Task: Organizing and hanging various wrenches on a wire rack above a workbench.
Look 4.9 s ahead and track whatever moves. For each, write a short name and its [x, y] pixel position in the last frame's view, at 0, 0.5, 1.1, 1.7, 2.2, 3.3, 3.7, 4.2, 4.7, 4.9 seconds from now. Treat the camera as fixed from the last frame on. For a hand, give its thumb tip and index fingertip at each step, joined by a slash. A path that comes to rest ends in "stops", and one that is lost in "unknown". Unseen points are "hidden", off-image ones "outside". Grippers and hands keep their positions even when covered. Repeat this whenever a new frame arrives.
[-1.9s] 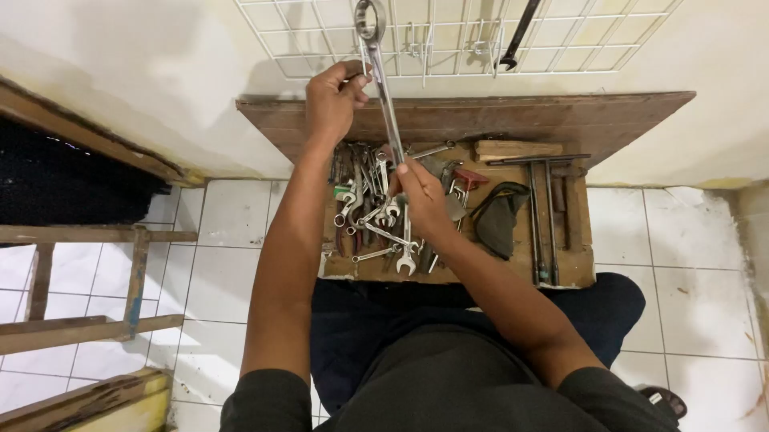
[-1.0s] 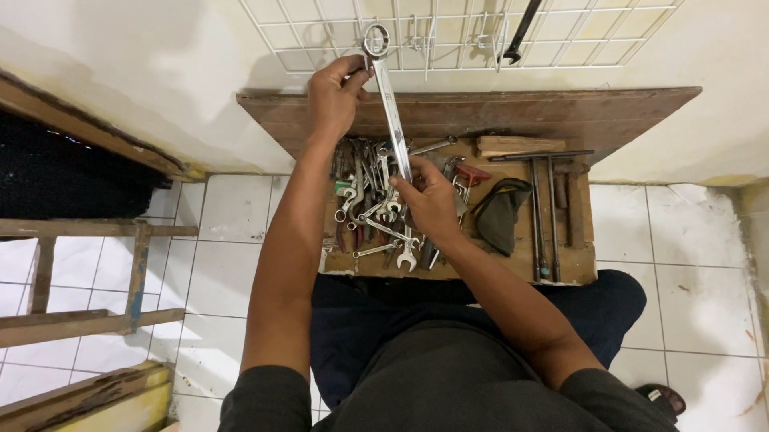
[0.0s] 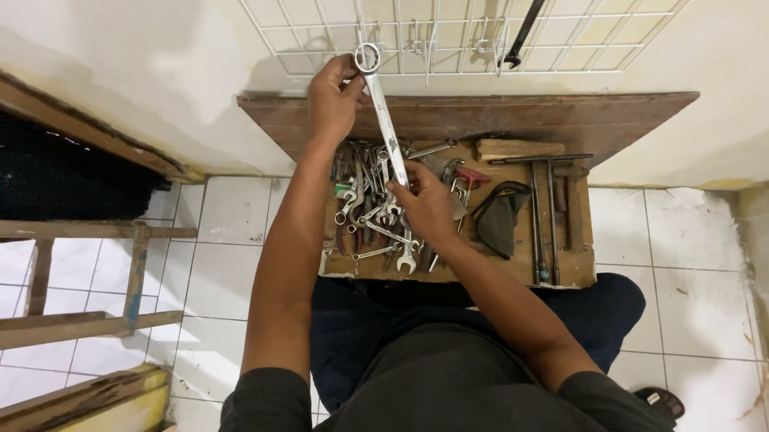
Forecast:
large silver combination wrench: [386, 127] [383, 122] [384, 125] [374, 104] [369, 98] [368, 106] [370, 99] stops
left hand: [363, 80]/[361, 59] [349, 84]/[357, 58] [346, 65]/[345, 51] [367, 32]/[356, 4] [360, 26]/[357, 5] [357, 30]/[354, 17] [360, 29]/[353, 16] stops
right hand: [392, 187]/[400, 166] [389, 187]/[397, 169] [386, 181]/[395, 166] [387, 152]/[384, 150] [381, 140]/[382, 135] [395, 154]/[391, 147] [391, 174]/[394, 166] [392, 190]/[391, 175] [385, 194]/[382, 175] [392, 185]/[387, 172]

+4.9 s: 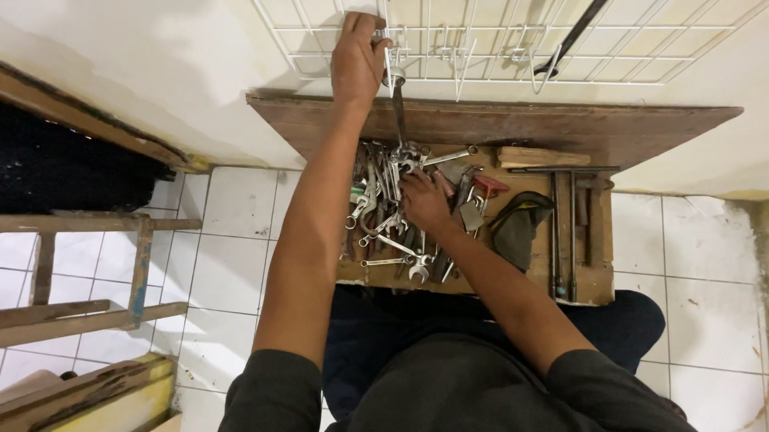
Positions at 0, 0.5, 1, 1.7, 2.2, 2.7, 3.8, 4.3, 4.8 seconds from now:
left hand: [386, 42]/[381, 26] [384, 43]/[379, 27] [380, 46]/[377, 29] [380, 43]/[378, 29] [384, 45]/[380, 26] [378, 27]/[373, 14] outside outside outside
right hand: [405, 197]/[400, 183] [404, 194]/[401, 184] [400, 196]/[403, 174] [412, 177]/[410, 167] [411, 170]/[410, 162] [434, 122]/[431, 123] outside outside outside

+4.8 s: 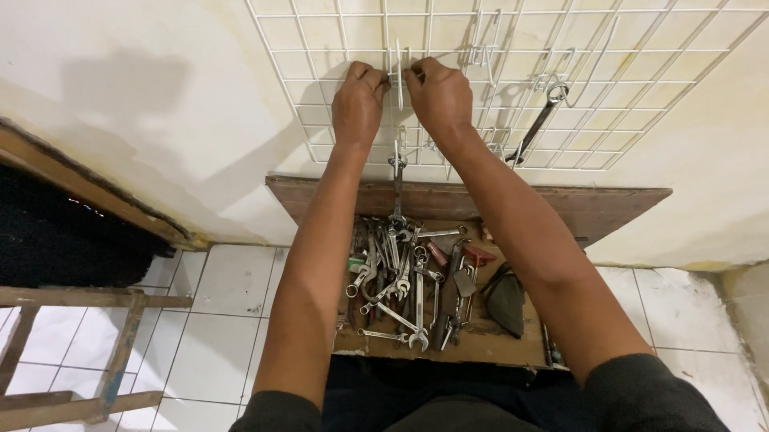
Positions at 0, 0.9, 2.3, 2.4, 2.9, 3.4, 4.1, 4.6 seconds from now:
white wire hook: [399, 76] [402, 66] [417, 55] [416, 47] [399, 51] [416, 39] stops
left hand: [383, 85]/[385, 80] [382, 86]/[386, 82] [389, 89]/[383, 85] [389, 91]/[383, 86] [391, 89]/[385, 84] [386, 88]/[383, 87] [390, 56]/[388, 50] [393, 36]/[395, 31]
right hand: [410, 72]/[417, 71] [412, 64]/[414, 67] [410, 42]/[407, 38] [411, 35]/[411, 33] [408, 42]/[411, 45] [427, 31]/[426, 30] [423, 30]/[421, 28] [425, 38]/[423, 24]

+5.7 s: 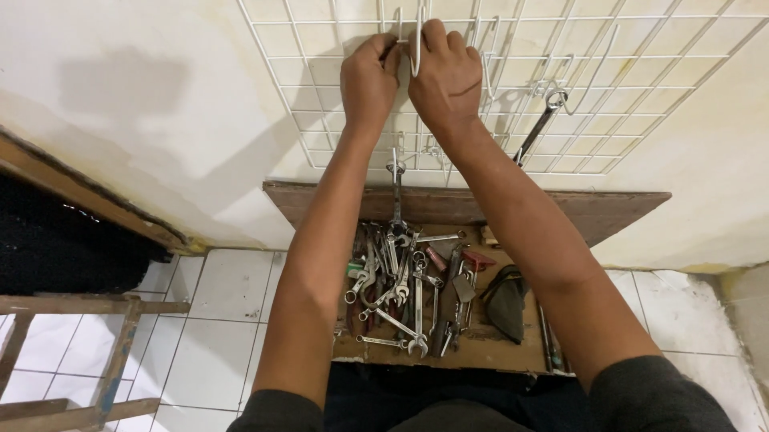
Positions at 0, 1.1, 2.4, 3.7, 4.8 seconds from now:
white wire hook: [415, 41] [413, 43] [417, 56] stops
left hand: [397, 49]/[397, 40] [399, 49]/[395, 25] [390, 117]/[383, 115] [376, 127]/[373, 122] [380, 136]/[383, 129]
right hand: [418, 48]/[417, 38] [430, 66]/[422, 37] [495, 53]/[500, 55] [437, 202]/[438, 195] [406, 146]/[402, 152]

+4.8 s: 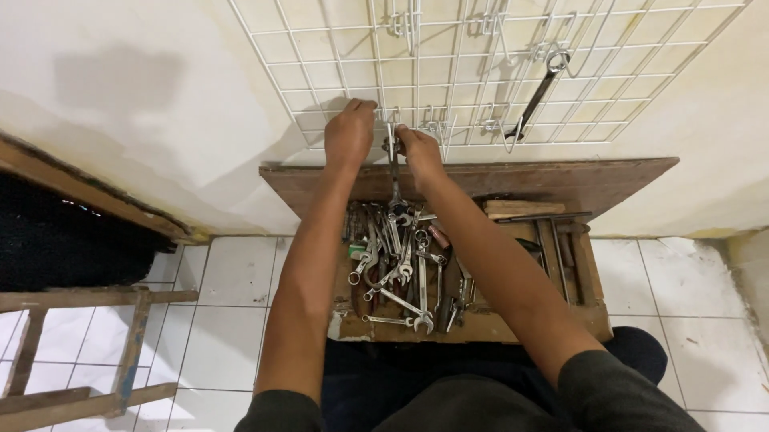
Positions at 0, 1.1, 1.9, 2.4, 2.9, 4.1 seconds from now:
left hand: [371, 115]/[374, 107] [375, 108]/[379, 113] [379, 119]/[379, 112] [385, 111]/[382, 105] [386, 104]/[381, 100] [375, 98]/[375, 94]
right hand: [399, 124]/[395, 131] [389, 122]/[389, 133] [397, 120]/[389, 128] [395, 112]/[387, 122] [394, 105]/[385, 116] [386, 103]/[378, 111]

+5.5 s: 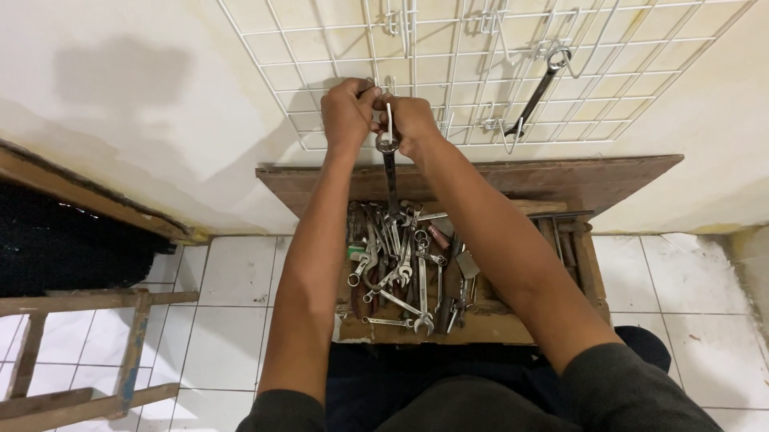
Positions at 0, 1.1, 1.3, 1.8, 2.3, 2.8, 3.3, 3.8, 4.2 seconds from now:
white wire hook: [389, 115] [393, 113] [391, 113] [387, 114] [383, 112] [383, 111] [380, 112] [376, 113] [373, 112]
left hand: [375, 91]/[374, 90] [375, 97]/[367, 94] [380, 98]/[371, 96] [379, 99]/[370, 96] [365, 92]/[367, 83] [357, 90]/[365, 88] [353, 91]/[364, 85] [355, 85]/[356, 74] [360, 86]/[361, 71]
right hand: [386, 93]/[376, 106] [384, 98]/[379, 110] [383, 99]/[379, 111] [379, 102]/[381, 116] [406, 108]/[401, 95] [398, 115]/[395, 91] [398, 111]/[389, 94] stops

